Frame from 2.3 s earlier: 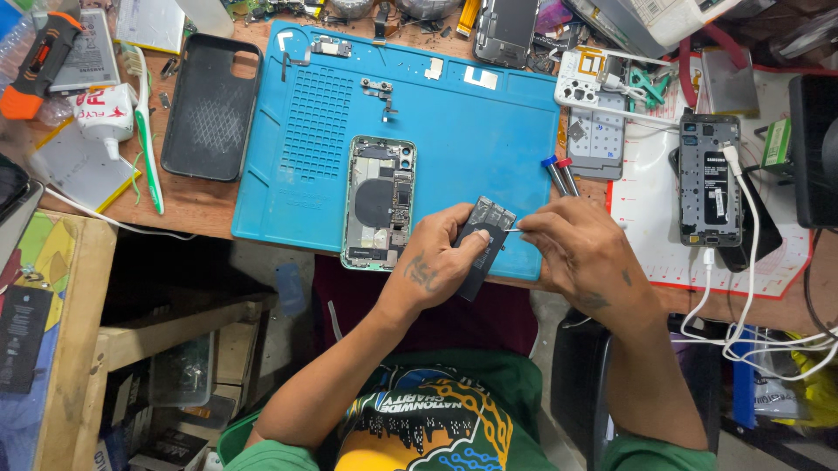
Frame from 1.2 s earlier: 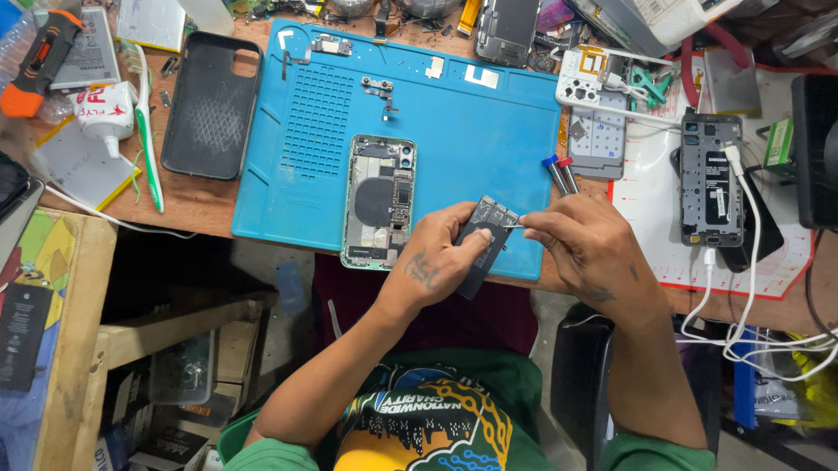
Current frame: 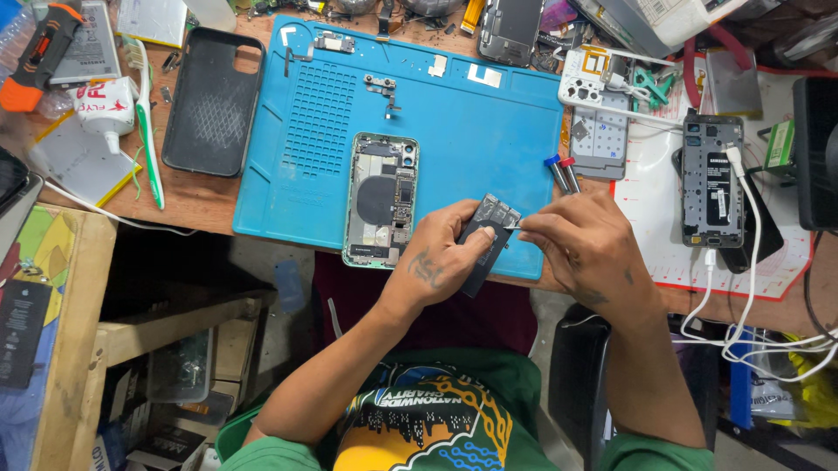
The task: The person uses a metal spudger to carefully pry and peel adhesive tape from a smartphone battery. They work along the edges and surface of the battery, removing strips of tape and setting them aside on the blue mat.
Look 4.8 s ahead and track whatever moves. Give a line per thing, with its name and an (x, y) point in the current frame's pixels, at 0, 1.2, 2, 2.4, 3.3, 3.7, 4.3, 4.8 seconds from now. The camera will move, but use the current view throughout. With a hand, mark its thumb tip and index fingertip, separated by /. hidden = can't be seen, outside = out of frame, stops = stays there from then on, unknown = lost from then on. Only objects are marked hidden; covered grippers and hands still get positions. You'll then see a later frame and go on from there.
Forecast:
right hand: (522, 238)/(528, 226) (519, 245)/(533, 219) (522, 250)/(529, 225) (525, 233)/(530, 220) (524, 234)/(531, 209) (520, 232)/(516, 207) (518, 234)/(516, 221) (520, 229)/(525, 213)

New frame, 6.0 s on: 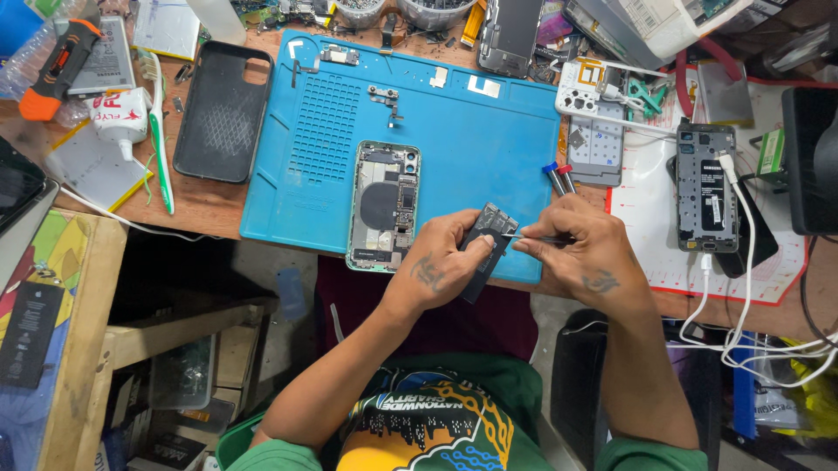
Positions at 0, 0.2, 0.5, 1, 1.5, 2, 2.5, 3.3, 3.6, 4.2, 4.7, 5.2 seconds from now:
black smartphone battery: (487, 249) (487, 248) (486, 248) (486, 247) (483, 238) (487, 226) (491, 229) (488, 213) (491, 223) (486, 233) stops
thin metal spudger: (529, 237) (526, 238) (524, 236) (525, 237) (548, 230) (537, 237) (527, 245) (512, 330) (517, 323) (522, 245) (522, 242) (528, 238)
left hand: (491, 237)/(497, 237) (489, 238)/(497, 234) (489, 237)/(497, 235) (489, 235)/(495, 232) (489, 232)/(485, 205) (488, 249)/(485, 201) (490, 250)/(488, 204) (482, 240)/(485, 198) (482, 248)/(486, 202) (488, 255)/(481, 212) stops
right hand: (518, 245)/(526, 229) (527, 239)/(531, 231) (521, 236)/(526, 231) (516, 241)/(529, 236) (550, 234)/(533, 190) (542, 234)/(535, 199) (534, 256)/(527, 235) (512, 295)/(509, 256) (503, 341)/(506, 286) (527, 253)/(529, 239) (523, 248)/(532, 235) (521, 248)/(523, 224)

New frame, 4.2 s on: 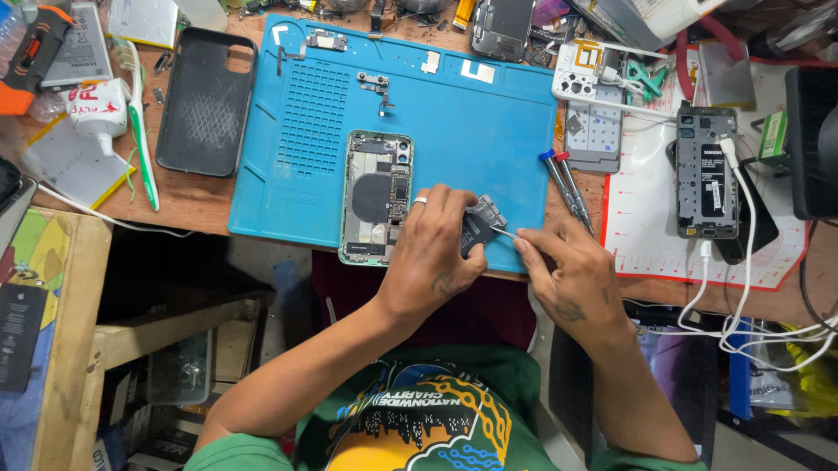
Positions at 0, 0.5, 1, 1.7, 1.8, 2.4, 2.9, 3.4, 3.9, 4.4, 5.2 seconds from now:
thin metal spudger: (515, 237) (514, 233) (520, 229) (518, 231) (519, 231) (515, 228) (518, 231) (510, 225) (519, 223) stops
right hand: (520, 245)/(522, 230) (516, 240)/(524, 226) (513, 240)/(515, 215) (520, 238)/(522, 223) (518, 238)/(521, 223) (517, 235)/(519, 222) (511, 238)/(525, 230) (516, 233)/(511, 216) (514, 227)/(523, 217) (517, 231)/(520, 219) (520, 228)/(518, 212)

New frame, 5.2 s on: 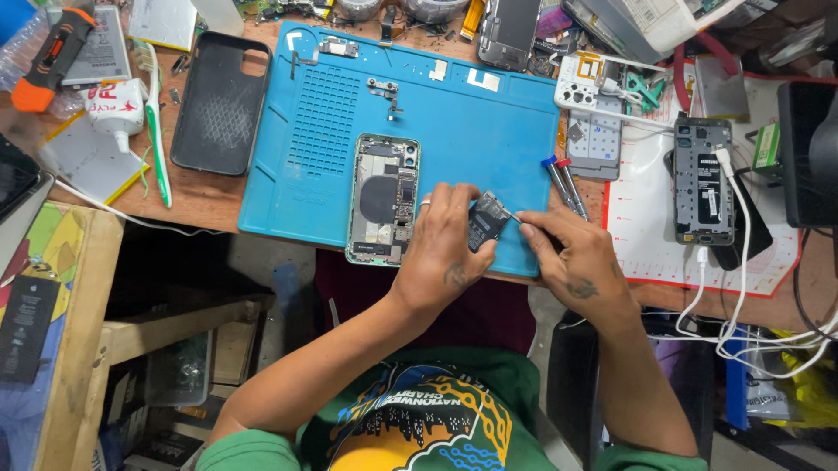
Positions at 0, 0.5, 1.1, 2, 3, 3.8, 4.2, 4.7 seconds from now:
left hand: (488, 244)/(475, 198) (483, 218)/(482, 194) stops

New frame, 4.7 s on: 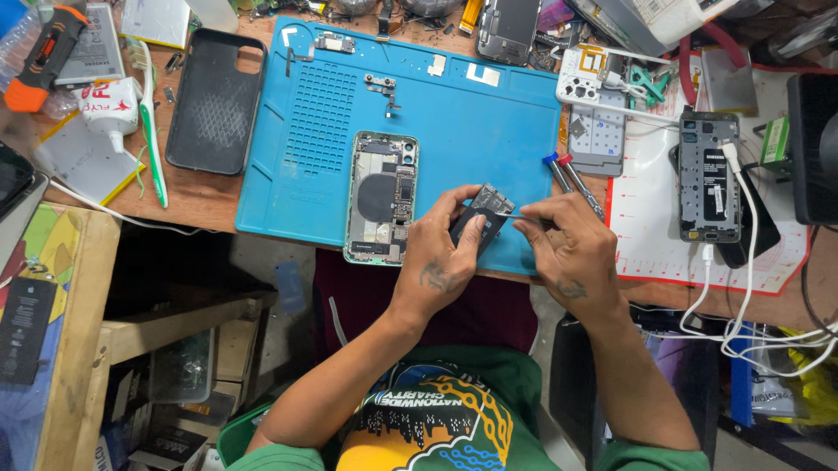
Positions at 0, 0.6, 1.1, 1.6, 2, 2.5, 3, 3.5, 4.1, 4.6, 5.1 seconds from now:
left hand: (481, 216)/(480, 188) (483, 218)/(482, 189) (483, 217)/(482, 191) (484, 219)/(483, 192) (483, 218)/(483, 191) (482, 219)/(488, 194) (482, 224)/(494, 204) stops
right hand: (517, 224)/(528, 208) (515, 226)/(527, 214) (521, 223)/(521, 213) (518, 221)/(536, 215) (533, 222)/(538, 204) (536, 215)/(537, 200) (541, 225)/(542, 210) (539, 226)/(535, 202) (540, 224)/(532, 206) (540, 222)/(533, 209) (532, 224)/(525, 222)

